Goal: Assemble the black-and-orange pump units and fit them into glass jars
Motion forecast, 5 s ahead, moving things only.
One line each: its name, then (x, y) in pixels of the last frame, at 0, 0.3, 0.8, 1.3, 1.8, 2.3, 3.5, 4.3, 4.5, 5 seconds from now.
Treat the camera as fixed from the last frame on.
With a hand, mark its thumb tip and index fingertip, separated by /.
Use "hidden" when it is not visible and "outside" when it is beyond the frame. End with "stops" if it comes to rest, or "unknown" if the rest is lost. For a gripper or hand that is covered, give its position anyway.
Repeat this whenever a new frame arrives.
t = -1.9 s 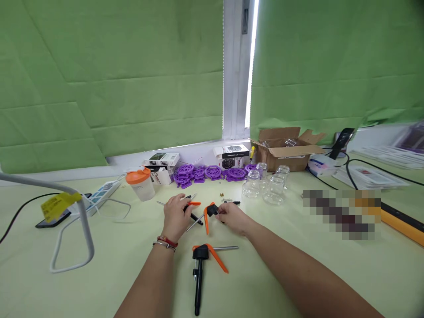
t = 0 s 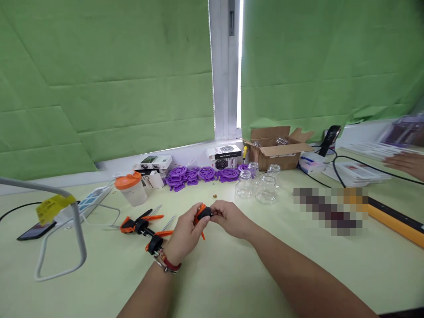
black pump head with metal spout: (205, 213) (203, 211) (209, 223) (211, 247) (198, 224) (185, 208) (221, 221) (219, 225) (219, 225) (219, 213)
black-and-orange pump unit: (140, 226) (140, 226) (140, 226) (140, 226) (140, 226) (140, 226) (140, 226) (140, 226) (140, 226) (130, 225)
orange pump lever: (200, 224) (200, 229) (200, 244) (194, 265) (186, 246) (183, 223) (186, 195) (186, 204) (188, 203) (183, 202)
left hand: (207, 215)/(205, 204) (205, 214)/(208, 213) (213, 222)/(215, 232) (219, 251)/(208, 261) (197, 218)/(208, 230) (192, 211)/(193, 211) (184, 193)/(181, 192) (183, 205)/(178, 201) (183, 208)/(181, 204) (170, 222)/(164, 217)
right hand: (212, 217)/(214, 218) (213, 212)/(212, 217) (210, 227)/(203, 216) (206, 234)/(211, 234) (206, 216)/(206, 219) (206, 198)/(201, 199) (227, 220)/(222, 216) (225, 225)/(219, 222) (225, 224)/(219, 221) (225, 216)/(222, 209)

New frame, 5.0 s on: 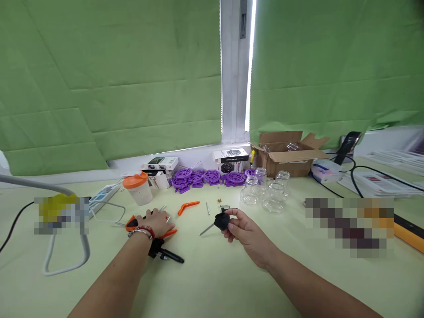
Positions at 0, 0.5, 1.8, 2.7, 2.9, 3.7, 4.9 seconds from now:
black pump head with metal spout: (222, 221) (166, 219) (157, 218) (152, 218) stops
black-and-orange pump unit: (134, 224) (116, 231) (119, 235) stops
black pump head with metal spout: (157, 248) (157, 248) (126, 267) (217, 215) (212, 214) (204, 207) (210, 215)
orange pump lever: (170, 233) (170, 233) (151, 246) (214, 204) (213, 203) (202, 203) hidden
black pump tube: (174, 257) (174, 257) (165, 266) (231, 218) (225, 222) (216, 226) (219, 235)
left hand: (173, 224)/(167, 218) (152, 236)/(151, 232) (153, 270)/(153, 255) (212, 211)/(216, 211) (212, 218)/(210, 207) (227, 238)/(198, 197) (225, 245)/(210, 207)
right hand: (228, 224)/(225, 215) (174, 220)/(172, 218) (174, 230)/(162, 224) (234, 212)/(236, 223) (229, 219)/(227, 226) (222, 230)/(215, 234) (221, 236)/(220, 247)

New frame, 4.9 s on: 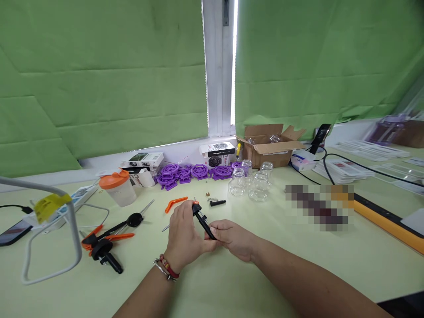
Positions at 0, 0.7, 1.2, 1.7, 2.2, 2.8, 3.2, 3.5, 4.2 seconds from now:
left hand: (213, 238)/(198, 202) (213, 234)/(198, 210) (208, 231)/(198, 211) (208, 232)/(198, 211) (209, 231)/(198, 212) (216, 234)/(201, 210) (216, 236)/(203, 210) (211, 234)/(198, 211) (208, 234)/(192, 208)
right hand: (209, 229)/(209, 241) (212, 224)/(206, 218) (212, 231)/(204, 220) (213, 232)/(205, 221) (212, 231)/(204, 225) (209, 222)/(209, 230) (207, 225)/(209, 229) (214, 218)/(212, 222) (209, 204)/(208, 207)

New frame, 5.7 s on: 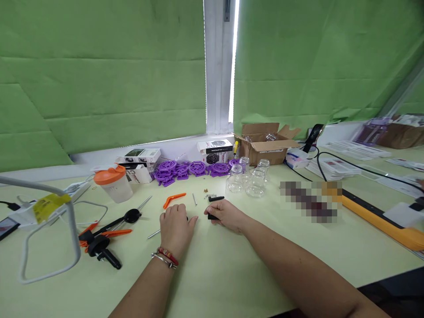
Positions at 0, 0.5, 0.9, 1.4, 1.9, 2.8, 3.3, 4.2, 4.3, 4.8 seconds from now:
black pump head with metal spout: (187, 219) (177, 215) stops
black pump tube: (213, 216) (211, 212) (211, 208) (220, 202) stops
small metal spring: hidden hidden (205, 220) (209, 216) (212, 211) (203, 211) (200, 208) (205, 210) hidden hidden
left hand: (194, 214)/(189, 212) (203, 214)/(207, 217) (204, 216)/(206, 215) (206, 221)/(207, 214) (206, 221)/(207, 213) (202, 212)/(205, 209) (199, 209)/(200, 208) (206, 215)/(207, 209) stops
right hand: (206, 209)/(206, 216) (207, 217)/(208, 217) (210, 205)/(210, 204) (220, 207)/(221, 201) (217, 201)/(216, 203) (206, 212)/(204, 215) (213, 200)/(214, 201) (227, 193)/(223, 194) stops

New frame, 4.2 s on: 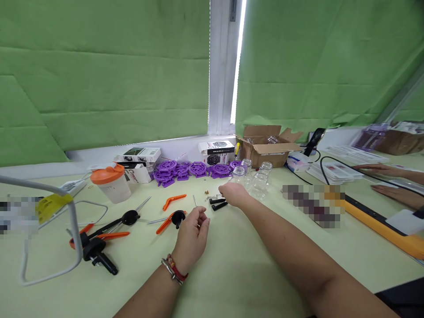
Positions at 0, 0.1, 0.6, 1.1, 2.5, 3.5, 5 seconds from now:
black pump head with metal spout: (178, 217) (178, 217) (178, 217) (178, 217) (178, 217) (181, 219) (186, 258)
orange pump lever: (164, 224) (164, 224) (164, 224) (164, 224) (164, 224) (183, 213) (159, 268)
small metal spring: (207, 213) hidden hidden hidden hidden (221, 197) (221, 197)
left hand: (209, 219)/(209, 211) (209, 219)/(210, 212) (210, 220)/(211, 212) (209, 221)/(211, 212) (210, 221)/(211, 214) (187, 223)/(185, 220) (188, 266)/(190, 267)
right hand: (229, 196)/(225, 196) (229, 196)/(225, 197) (229, 197)/(224, 197) (218, 189)/(213, 189) (222, 193)/(214, 195) (197, 229)/(194, 223) (188, 227)/(198, 234)

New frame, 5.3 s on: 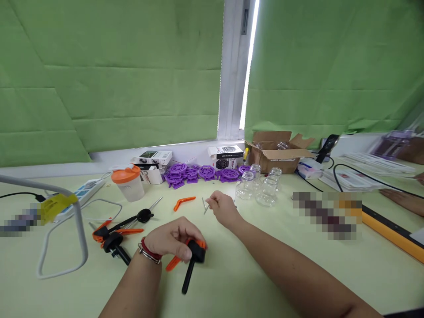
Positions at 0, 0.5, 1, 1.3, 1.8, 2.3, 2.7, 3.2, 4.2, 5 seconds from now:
black pump head with metal spout: (197, 253) (182, 200) (203, 214) (226, 206) (237, 197) (235, 201) (232, 203) (214, 220) (161, 209) (156, 211)
orange pump lever: (174, 261) (182, 217) (198, 227) (196, 231) (185, 207) stops
left hand: (192, 257)/(206, 250) (181, 195)/(182, 199) (207, 218)/(205, 217) (203, 220)/(201, 221) (185, 205)/(181, 204) (180, 208)/(180, 212) (180, 208)/(180, 209) (203, 208)/(201, 209) (163, 210)/(162, 212) (181, 213)/(182, 216)
right hand: (208, 199)/(210, 206) (201, 211)/(200, 213) (204, 210)/(203, 214) (229, 202)/(229, 204) (241, 196)/(240, 198) (238, 198)/(238, 200) (235, 202)/(236, 200) (217, 233)/(218, 216) (215, 245)/(203, 226) (214, 249)/(205, 237)

